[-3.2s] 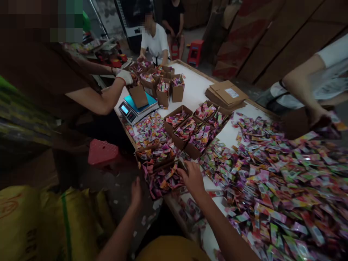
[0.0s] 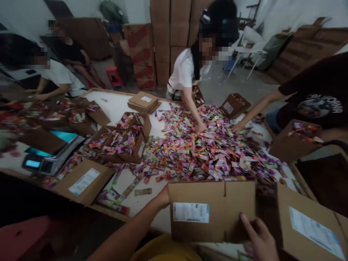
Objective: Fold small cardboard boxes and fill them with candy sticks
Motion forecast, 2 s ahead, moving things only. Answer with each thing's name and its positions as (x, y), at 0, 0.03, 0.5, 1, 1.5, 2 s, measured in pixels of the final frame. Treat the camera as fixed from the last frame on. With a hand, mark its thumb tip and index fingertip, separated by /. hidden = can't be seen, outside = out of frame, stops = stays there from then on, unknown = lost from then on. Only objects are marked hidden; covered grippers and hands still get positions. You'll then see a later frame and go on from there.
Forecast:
small brown cardboard box with white label: (212, 211) (203, 208) (154, 200) (160, 200) (157, 204) (155, 203)
left hand: (183, 184)/(187, 184) (173, 183)/(178, 184) (136, 197)/(137, 191) (141, 199)/(143, 188) (143, 211)/(149, 191) (149, 195)/(146, 182)
right hand: (243, 214)/(246, 217) (232, 210)/(234, 212) (179, 185)/(187, 180) unknown

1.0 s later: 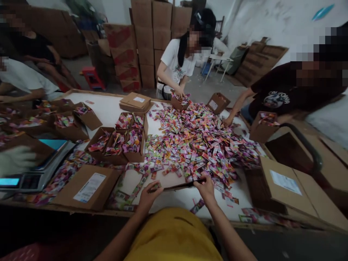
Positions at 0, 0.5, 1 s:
left hand: (162, 188)/(159, 181) (166, 198)/(167, 181) (166, 185)/(161, 174)

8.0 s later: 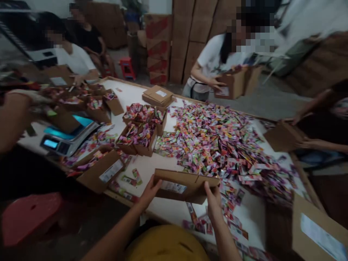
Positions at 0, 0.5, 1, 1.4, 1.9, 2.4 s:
small brown cardboard box with white label: (185, 186) (171, 184) (179, 195) (175, 184) (162, 182) (162, 183)
left hand: (162, 180)/(162, 174) (156, 178)/(158, 172) (160, 192)/(163, 177) (158, 186)/(154, 169) (150, 189)/(154, 180) (152, 178)/(147, 164)
right hand: (208, 180)/(209, 177) (198, 175)/(198, 174) (190, 205)/(193, 196) (201, 183)/(198, 179) (178, 181)/(180, 174) (173, 184)/(173, 172)

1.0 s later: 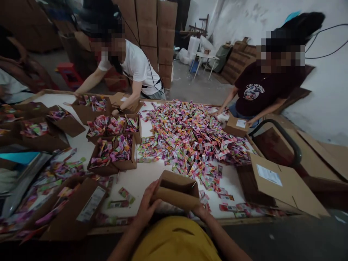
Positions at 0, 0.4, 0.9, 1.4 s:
small brown cardboard box with white label: (177, 193) (171, 185) (157, 189) (158, 190)
left hand: (158, 200)/(156, 184) (154, 195)/(145, 180) (147, 202)/(148, 191) (146, 190)/(135, 178)
right hand: (189, 197)/(188, 188) (192, 173)/(188, 171) (172, 181)/(171, 174) (169, 186)/(165, 174)

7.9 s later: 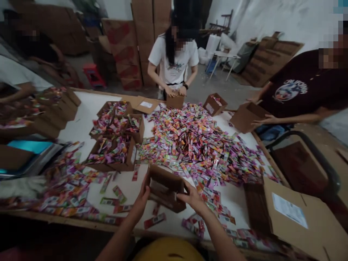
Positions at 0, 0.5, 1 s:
small brown cardboard box with white label: (165, 188) (162, 196) (160, 193)
left hand: (148, 185)/(146, 177) (153, 207)/(152, 197) (152, 194)/(150, 184)
right hand: (181, 190)/(181, 177) (174, 192)/(174, 184) (169, 203)/(166, 192)

